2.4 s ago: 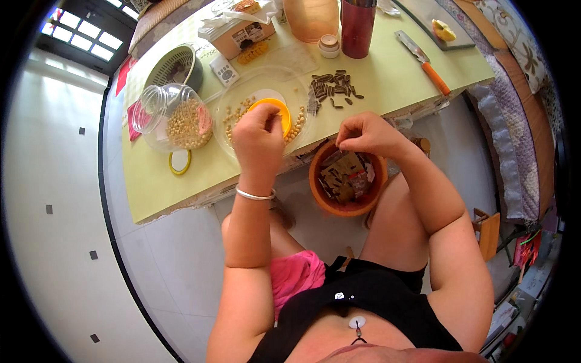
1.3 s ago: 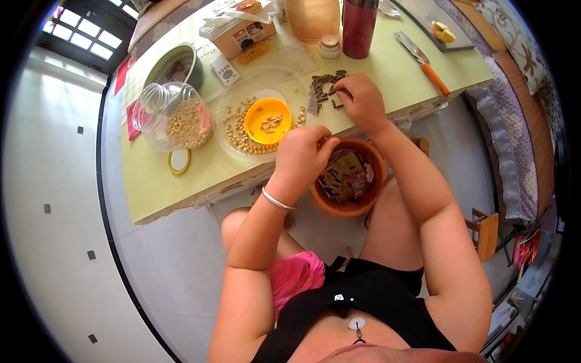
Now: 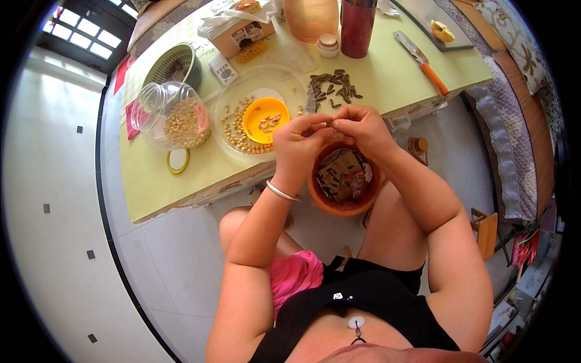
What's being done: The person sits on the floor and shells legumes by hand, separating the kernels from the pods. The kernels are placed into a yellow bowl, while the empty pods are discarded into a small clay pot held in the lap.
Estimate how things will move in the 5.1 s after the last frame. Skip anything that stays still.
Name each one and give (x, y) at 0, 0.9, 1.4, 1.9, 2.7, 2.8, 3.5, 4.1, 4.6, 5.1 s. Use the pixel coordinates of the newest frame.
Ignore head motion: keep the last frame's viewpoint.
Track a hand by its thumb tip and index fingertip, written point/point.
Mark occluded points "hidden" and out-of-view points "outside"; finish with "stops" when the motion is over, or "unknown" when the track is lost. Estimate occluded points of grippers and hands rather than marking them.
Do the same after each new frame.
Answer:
striped sunflower seed: hidden hidden hidden (331, 92) (329, 116) (329, 116) (329, 123) hidden hidden hidden
left hand: (328, 129)/(327, 120) (319, 144)/(318, 142) (292, 119)/(284, 113) (313, 124)/(306, 120) (322, 121)/(328, 113) (322, 123)/(328, 115) (329, 129)/(327, 117) (289, 115)/(287, 111) (291, 120)/(291, 115) (339, 152)/(333, 146)
right hand: (334, 122)/(335, 125) (343, 134)/(346, 135) (325, 100)/(324, 96) (337, 94)/(337, 90) (330, 118)/(327, 119) (330, 119)/(327, 121) (332, 120)/(334, 123) (339, 131)/(339, 131) (353, 111)/(351, 108) (351, 103)/(353, 99)

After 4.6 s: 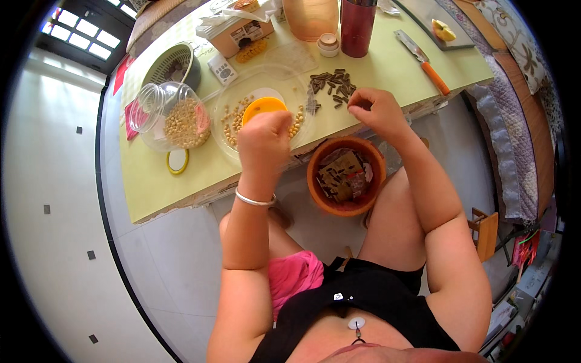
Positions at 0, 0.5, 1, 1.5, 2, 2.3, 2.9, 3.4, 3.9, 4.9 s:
striped sunflower seed: hidden hidden hidden (345, 103) (340, 114) (332, 117) (333, 117) (331, 119) stops
left hand: (290, 121)/(290, 115) (339, 152)/(333, 147) (336, 147)/(328, 139) (333, 142)/(322, 135) (334, 132)/(337, 121) (329, 129)/(331, 116) (328, 130)/(333, 118) (327, 126)/(331, 118) stops
right hand: (353, 111)/(351, 108) (351, 103)/(352, 99) (349, 97)/(350, 94) (351, 103)/(347, 99) (337, 125)/(334, 126) (333, 123)/(328, 124) (331, 123)/(330, 123) (330, 124)/(329, 125) (337, 121)/(337, 124) (334, 122)/(336, 125)

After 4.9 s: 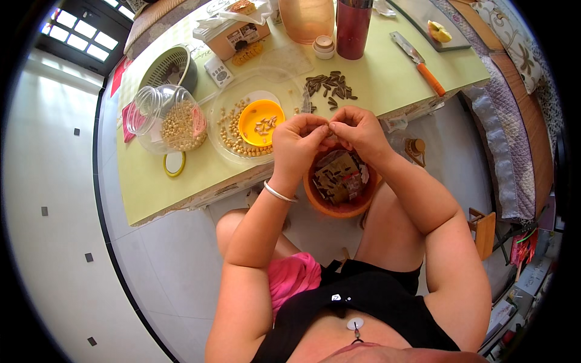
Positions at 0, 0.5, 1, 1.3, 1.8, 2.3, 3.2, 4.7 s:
striped sunflower seed: hidden hidden hidden hidden hidden hidden (324, 94) (323, 124)
left hand: (327, 127)/(326, 122) (263, 120)/(260, 116) (324, 152)/(321, 147) (321, 150)/(309, 147) (319, 146)/(298, 150) (319, 146)/(299, 150) (322, 141)/(307, 136) (321, 132)/(323, 127)
right hand: (331, 124)/(332, 127) (344, 167)/(338, 164) (336, 109)/(334, 104) (316, 113)/(315, 104) (311, 115)/(312, 102) (330, 105)/(331, 97) (328, 101)/(328, 95) (323, 124)/(321, 127)

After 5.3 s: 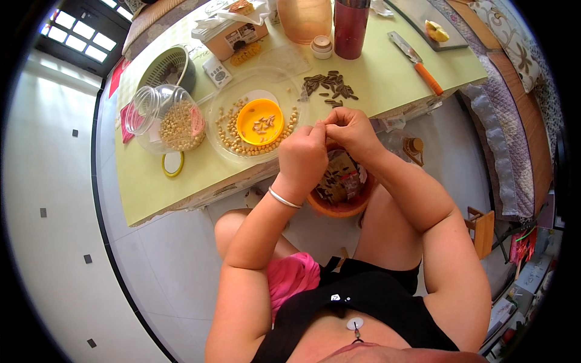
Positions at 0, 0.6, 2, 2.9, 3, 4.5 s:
striped sunflower seed: hidden hidden hidden (336, 99) (335, 99) (325, 122)
left hand: (321, 134)/(323, 126) (322, 134)/(324, 123) (267, 115)/(267, 107) (327, 141)/(323, 128) (325, 138)/(321, 125) (323, 128)/(322, 120)
right hand: (324, 128)/(324, 130) (325, 127)/(326, 128) (347, 154)/(337, 154) (340, 104)/(340, 101) (339, 105)/(339, 102) (329, 123)/(330, 124)

